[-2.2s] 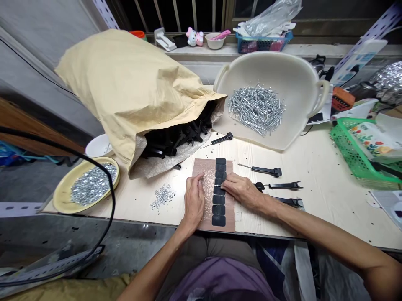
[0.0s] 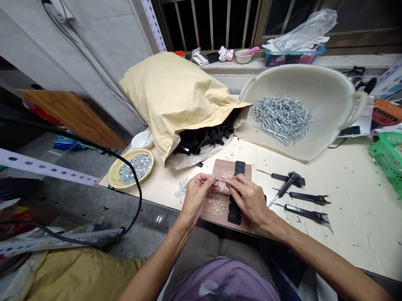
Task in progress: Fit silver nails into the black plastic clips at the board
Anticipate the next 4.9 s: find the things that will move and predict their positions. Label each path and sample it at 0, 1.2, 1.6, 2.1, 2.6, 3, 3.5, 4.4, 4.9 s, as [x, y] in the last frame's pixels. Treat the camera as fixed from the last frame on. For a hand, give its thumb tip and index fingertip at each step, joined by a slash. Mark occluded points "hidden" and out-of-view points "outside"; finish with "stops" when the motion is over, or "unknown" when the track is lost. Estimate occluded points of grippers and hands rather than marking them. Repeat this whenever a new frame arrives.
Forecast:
black plastic clip with nail: [285, 178] [285, 178] [285, 178] [285, 178] [285, 178] [285, 178] [285, 178] [312, 182] [349, 179]
black plastic clip with nail: [308, 198] [308, 198] [308, 198] [308, 198] [308, 198] [308, 198] [308, 198] [331, 188] [374, 188]
black plastic clip with nail: [286, 186] [286, 186] [286, 186] [286, 186] [286, 186] [286, 186] [286, 186] [293, 185] [340, 183]
black plastic clip: [242, 187] [248, 190] [249, 191] [250, 190] [266, 177] [268, 172] [268, 185] [301, 188] [344, 198]
left hand: [216, 177]/[215, 179] [228, 180]/[226, 177] [228, 180]/[227, 177] [230, 182]/[229, 180] [229, 178]/[230, 170] [222, 175]/[221, 169] [221, 175]/[221, 169] [225, 176]/[220, 167] [225, 176]/[222, 168]
right hand: [230, 187]/[221, 180] [236, 185]/[233, 185] [237, 186]/[233, 185] [237, 185]/[235, 186] [249, 174]/[250, 176] [249, 178]/[248, 183] [245, 184]/[246, 190] [293, 191]/[282, 177] [314, 175]/[320, 170]

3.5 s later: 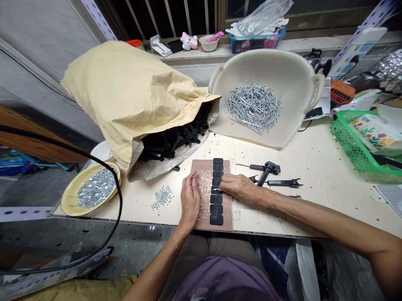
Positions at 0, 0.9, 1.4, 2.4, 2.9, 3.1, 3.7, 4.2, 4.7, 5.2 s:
black plastic clip with nail: [263, 168] [284, 170] [312, 162] hidden hidden hidden hidden hidden hidden hidden
black plastic clip with nail: [284, 183] [302, 172] [335, 167] hidden hidden hidden hidden hidden hidden hidden
black plastic clip with nail: [266, 173] [270, 175] [309, 167] hidden hidden hidden hidden hidden hidden hidden
black plastic clip: [245, 181] [277, 177] [313, 181] hidden hidden hidden hidden hidden hidden hidden
bunch of black plastic clips: hidden hidden hidden hidden hidden hidden [135, 180] [149, 180] [155, 171] [161, 163]
left hand: [197, 179]/[197, 172] [201, 180]/[197, 170] [202, 179]/[198, 170] [209, 175]/[207, 165] [164, 184]/[167, 179] [154, 178]/[162, 181] [142, 172]/[150, 169] [154, 174]/[159, 170] [169, 160]/[174, 141] [171, 155]/[173, 160]
right hand: [223, 184]/[226, 189] [271, 181]/[260, 168] [287, 163]/[292, 157] [237, 153]/[232, 150] [172, 171]/[180, 168] [176, 167]/[181, 167] [157, 161]/[161, 159] [178, 149]/[171, 143] [186, 151]/[180, 140] [196, 158]/[197, 153]

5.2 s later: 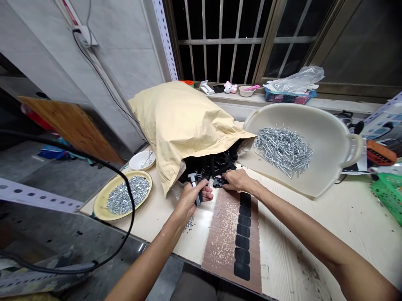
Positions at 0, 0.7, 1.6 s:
bunch of black plastic clips: [197, 185] [207, 191] [197, 183]
left hand: [208, 180]/[207, 184] [217, 184]/[216, 183] [215, 185]/[209, 175]
right hand: [224, 186]/[225, 181] [230, 179]/[228, 178] [219, 174]/[219, 173]

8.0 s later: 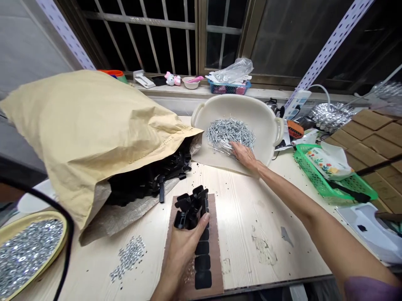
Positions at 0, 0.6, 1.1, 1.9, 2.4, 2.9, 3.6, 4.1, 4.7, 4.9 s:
bunch of black plastic clips: [192, 209] [185, 210] [183, 214] [186, 210] [179, 207] [178, 213] [199, 210] [201, 212] [210, 209] [211, 213]
handful of silver nails: [229, 148] [226, 179] [224, 188] [222, 186] [231, 190] [254, 194] [265, 221] stops
silver nail: hidden hidden hidden hidden hidden hidden [228, 189] [218, 204] [228, 202] [231, 206]
silver nail: hidden hidden hidden hidden hidden hidden hidden hidden [237, 181] [229, 194]
left hand: [208, 214]/[198, 201] [205, 219]/[196, 203] [203, 224]/[195, 209] [208, 221]/[201, 204] [200, 219]/[192, 204] [198, 225]/[189, 206] [212, 220]/[207, 210] [221, 218]/[212, 206] [223, 220]/[216, 211] [226, 224]/[219, 210]
right hand: [234, 150]/[230, 143] [237, 188]/[230, 178] [236, 194]/[229, 184] [231, 196]/[228, 192] [225, 197]/[218, 184] [235, 195]/[231, 192] [235, 188]/[238, 163] [240, 185]/[236, 181] [247, 176]/[249, 150] [231, 196]/[232, 176]

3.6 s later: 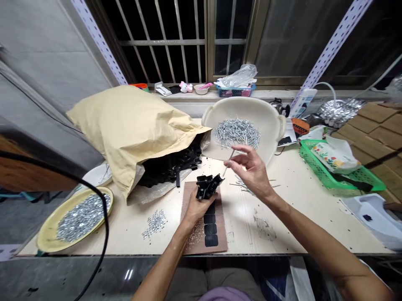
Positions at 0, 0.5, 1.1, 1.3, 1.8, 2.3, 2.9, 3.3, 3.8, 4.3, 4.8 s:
bunch of black plastic clips: [208, 186] [209, 185] [216, 185] [217, 187] [212, 182] [217, 180] [219, 181] [213, 178] [215, 177] [217, 176] [205, 172]
silver nail: [228, 163] [222, 181] [231, 180] [233, 183] [227, 177] [229, 180] [232, 181] hidden hidden hidden hidden
silver nail: hidden hidden [235, 158] [228, 165] hidden hidden hidden hidden hidden hidden hidden
silver nail: hidden hidden hidden hidden hidden [241, 159] [216, 163] hidden hidden hidden hidden
left hand: [218, 193]/[214, 188] [225, 190]/[218, 183] [226, 193]/[221, 188] [228, 195]/[223, 186] [223, 191]/[218, 187] [228, 190]/[225, 183] [230, 190]/[225, 181] [224, 186]/[219, 182] [227, 186]/[224, 181] [231, 186]/[227, 176] [221, 180]/[214, 170]
right hand: [233, 162]/[235, 144] [241, 168]/[238, 167] [242, 153]/[244, 136] [229, 166]/[230, 153] [236, 176]/[238, 180] [250, 154]/[254, 143] [242, 166]/[240, 165] [242, 181]/[243, 183] [250, 153]/[251, 146] [241, 167]/[240, 162] [255, 194]/[258, 195]

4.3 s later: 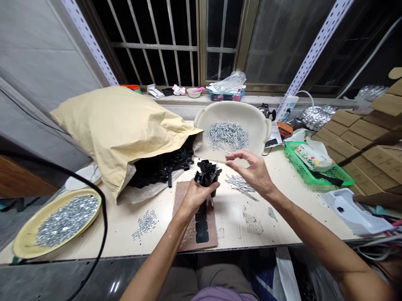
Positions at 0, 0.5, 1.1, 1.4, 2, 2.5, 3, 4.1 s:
bunch of black plastic clips: [207, 175] [195, 171] [201, 177] [206, 178] [210, 184] [205, 186] [200, 169] [187, 154]
left hand: [220, 183]/[216, 175] [210, 179]/[204, 170] [213, 183]/[209, 175] [217, 187]/[214, 182] [216, 194]/[213, 191] [215, 191]/[212, 190] [213, 174]/[209, 168] [200, 156]/[197, 154]
right hand: [228, 165]/[227, 161] [244, 192]/[246, 194] [248, 191]/[247, 196] [242, 177]/[240, 178] [214, 177]/[201, 177] [206, 182]/[192, 182] unknown

